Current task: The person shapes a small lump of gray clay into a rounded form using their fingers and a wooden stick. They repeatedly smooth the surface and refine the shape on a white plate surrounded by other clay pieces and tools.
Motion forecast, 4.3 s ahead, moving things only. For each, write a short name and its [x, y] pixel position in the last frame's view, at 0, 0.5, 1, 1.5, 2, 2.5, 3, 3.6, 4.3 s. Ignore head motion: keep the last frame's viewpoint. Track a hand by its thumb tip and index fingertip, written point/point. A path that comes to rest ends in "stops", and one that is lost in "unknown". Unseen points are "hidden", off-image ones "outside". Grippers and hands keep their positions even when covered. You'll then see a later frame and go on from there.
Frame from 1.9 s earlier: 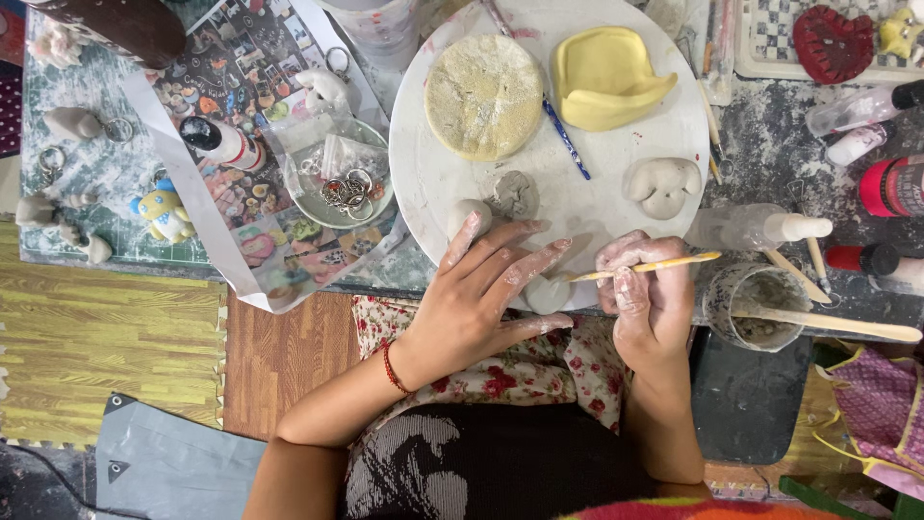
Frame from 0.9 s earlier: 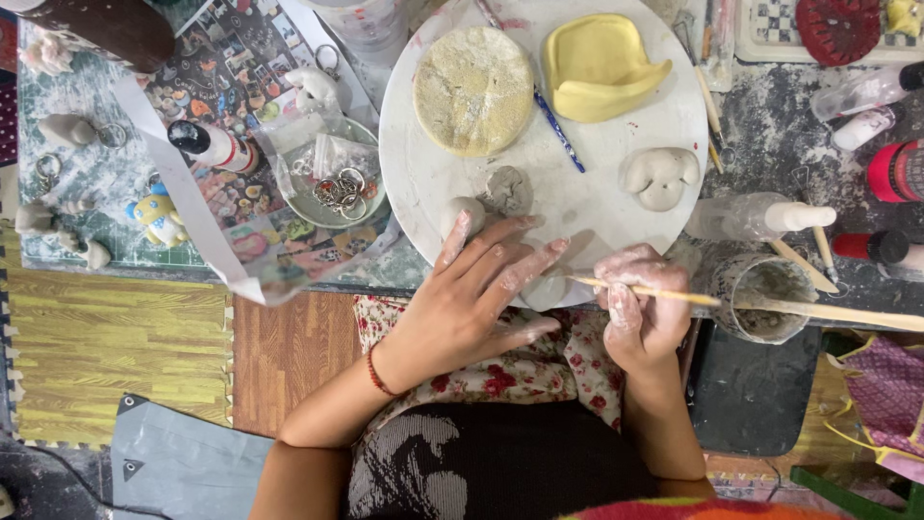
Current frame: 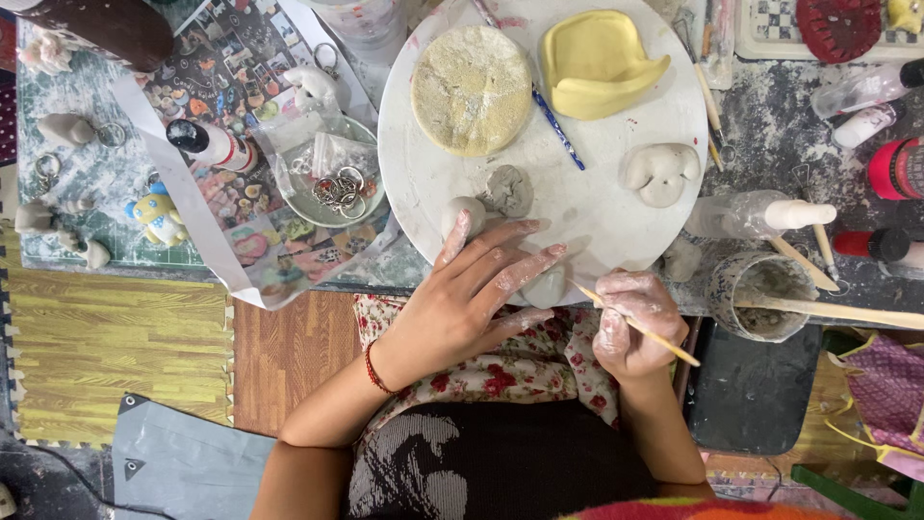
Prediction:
wooden sculpting stick: [637, 325] [624, 331] [624, 337] [625, 338] [653, 326] [645, 318] [616, 317] [623, 323] [646, 324]
left hand: [537, 323]/[554, 247] [538, 322]/[554, 245] [541, 320]/[555, 245] [544, 319]/[553, 247] [548, 317]/[550, 241] [547, 320]/[562, 249] [540, 323]/[552, 242] [541, 322]/[551, 245] [560, 315]/[543, 227]
right hand: [610, 314]/[615, 298] [601, 314]/[612, 301] [600, 323]/[603, 309] [605, 322]/[611, 308] [619, 319]/[641, 305] [621, 314]/[641, 300] [588, 306]/[607, 291] [600, 309]/[619, 295] [621, 322]/[637, 302]

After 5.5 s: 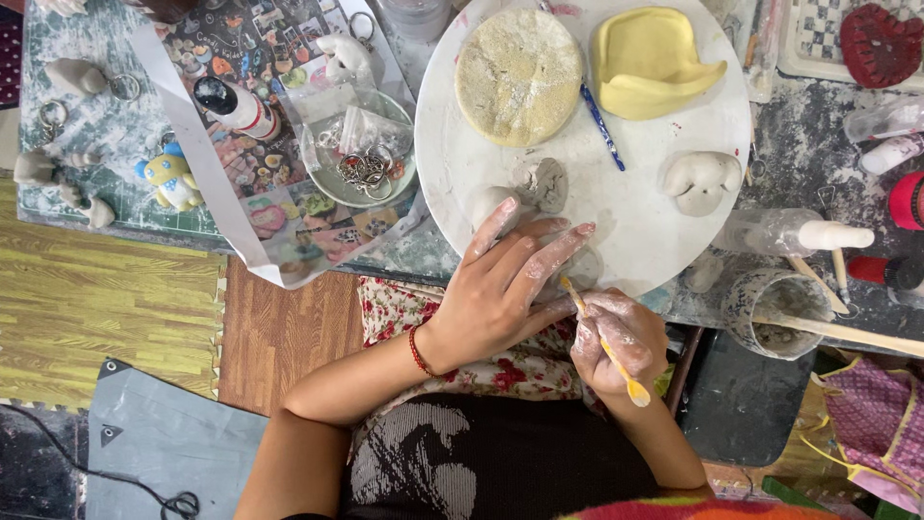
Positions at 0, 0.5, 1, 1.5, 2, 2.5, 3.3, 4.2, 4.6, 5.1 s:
wooden sculpting stick: [603, 341] [610, 340] [616, 335] [619, 332] [619, 332] [676, 325] [645, 331] [632, 330] [696, 308] [628, 333]
right hand: [582, 315]/[604, 313] [588, 318]/[610, 310] [592, 313]/[609, 305] [595, 311]/[599, 311] [594, 314]/[611, 303] [662, 320]/[663, 302] [626, 318]/[644, 304] [615, 316]/[624, 303] [688, 308]/[691, 296] [605, 318]/[609, 311]

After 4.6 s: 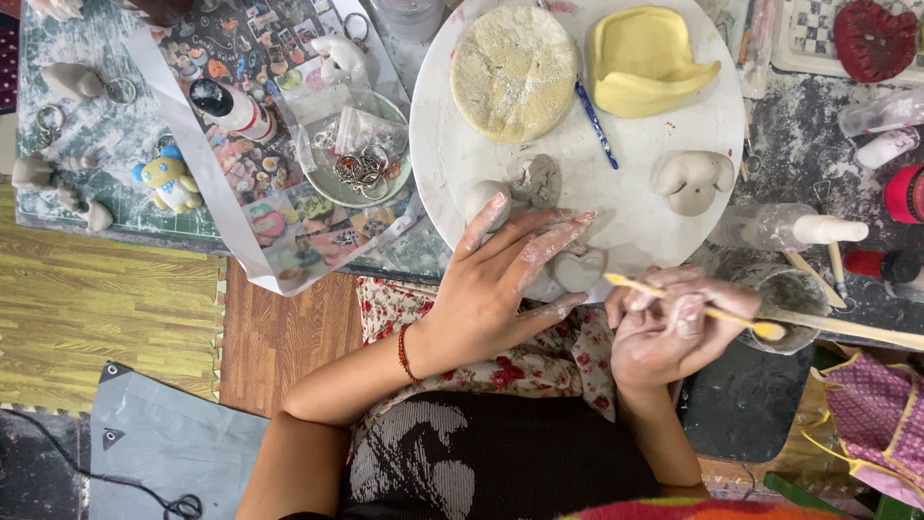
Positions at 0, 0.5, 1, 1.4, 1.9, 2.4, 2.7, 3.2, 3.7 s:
wooden sculpting stick: [693, 306] [625, 331] [621, 330] [625, 330] [632, 335] [639, 340] [664, 336] [638, 342] [653, 341]
right hand: [685, 306]/[688, 294] [602, 317]/[606, 310] [601, 310]/[608, 302] [608, 317]/[621, 303] [619, 324]/[612, 311] [624, 328]/[621, 316] [653, 333]/[664, 320] [629, 338]/[641, 322] [647, 336]/[653, 326]

